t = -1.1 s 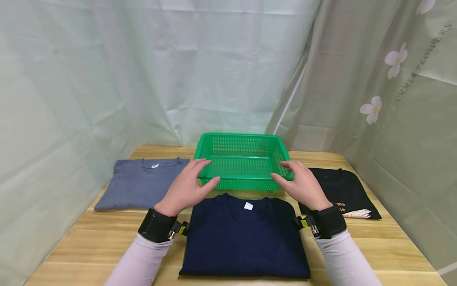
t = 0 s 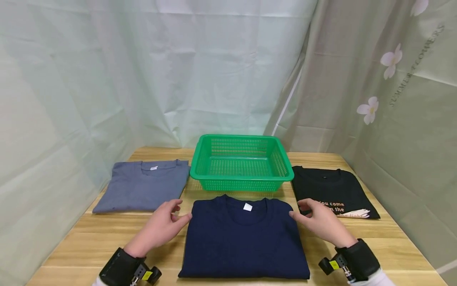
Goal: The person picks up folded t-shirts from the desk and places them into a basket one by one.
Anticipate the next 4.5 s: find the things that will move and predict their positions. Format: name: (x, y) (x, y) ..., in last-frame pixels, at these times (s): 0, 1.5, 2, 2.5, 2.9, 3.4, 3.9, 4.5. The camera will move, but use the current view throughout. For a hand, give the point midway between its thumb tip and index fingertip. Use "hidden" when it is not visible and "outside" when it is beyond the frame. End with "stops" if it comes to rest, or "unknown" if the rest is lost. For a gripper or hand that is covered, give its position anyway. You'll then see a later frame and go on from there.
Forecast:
navy blue folded t-shirt: (244, 238) (244, 238) (244, 236) (246, 233) (246, 227) (245, 216) (244, 204) (242, 189)
left hand: (179, 208) (197, 227) (194, 226) (193, 217) (189, 210) (187, 199) (188, 189) (189, 177)
right hand: (287, 209) (275, 223) (276, 225) (280, 220) (284, 214) (284, 203) (281, 192) (276, 181)

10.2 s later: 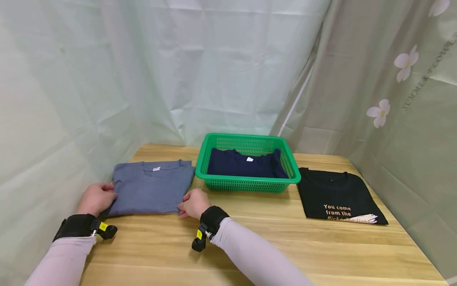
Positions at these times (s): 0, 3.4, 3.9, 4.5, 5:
gray-blue folded t-shirt: (149, 189) (129, 200) (131, 190) (162, 178) hidden
right hand: (171, 206) (162, 189) (166, 177) (194, 167) unknown

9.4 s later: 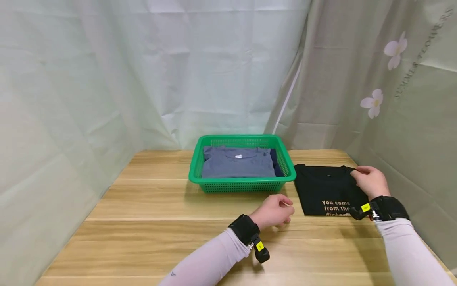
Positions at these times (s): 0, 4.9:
black printed folded t-shirt: (333, 191) (356, 195)
left hand: (286, 209) (308, 188)

